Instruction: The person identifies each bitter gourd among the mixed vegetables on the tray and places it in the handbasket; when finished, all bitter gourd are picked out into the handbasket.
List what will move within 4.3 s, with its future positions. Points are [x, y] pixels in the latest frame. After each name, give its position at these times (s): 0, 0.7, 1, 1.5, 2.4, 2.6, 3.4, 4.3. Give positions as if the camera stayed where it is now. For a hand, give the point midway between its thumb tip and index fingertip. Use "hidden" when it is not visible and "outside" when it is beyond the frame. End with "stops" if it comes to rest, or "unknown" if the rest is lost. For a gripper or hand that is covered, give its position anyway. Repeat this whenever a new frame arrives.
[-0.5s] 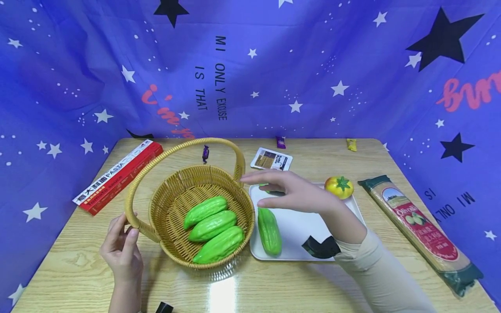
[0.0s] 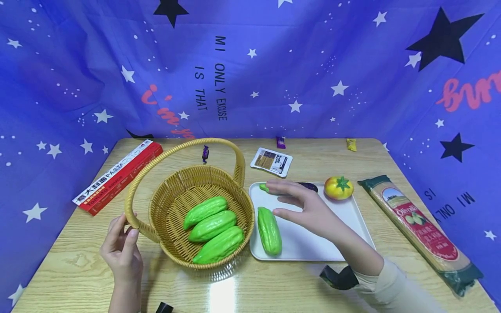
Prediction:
green bitter gourd: [269, 231] [269, 231] [269, 231] [271, 227] [274, 217] [279, 202] [274, 182] [230, 192]
right hand: [277, 197] [277, 215] [276, 220] [278, 223] [284, 215] [290, 202] [288, 184] [247, 191]

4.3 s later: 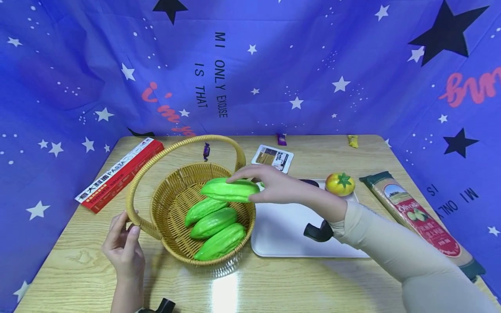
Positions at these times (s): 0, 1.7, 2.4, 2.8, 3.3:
green bitter gourd: [230, 190] [197, 186] [198, 192] stops
right hand: [248, 188] [211, 180] [211, 185] [212, 185] [205, 181]

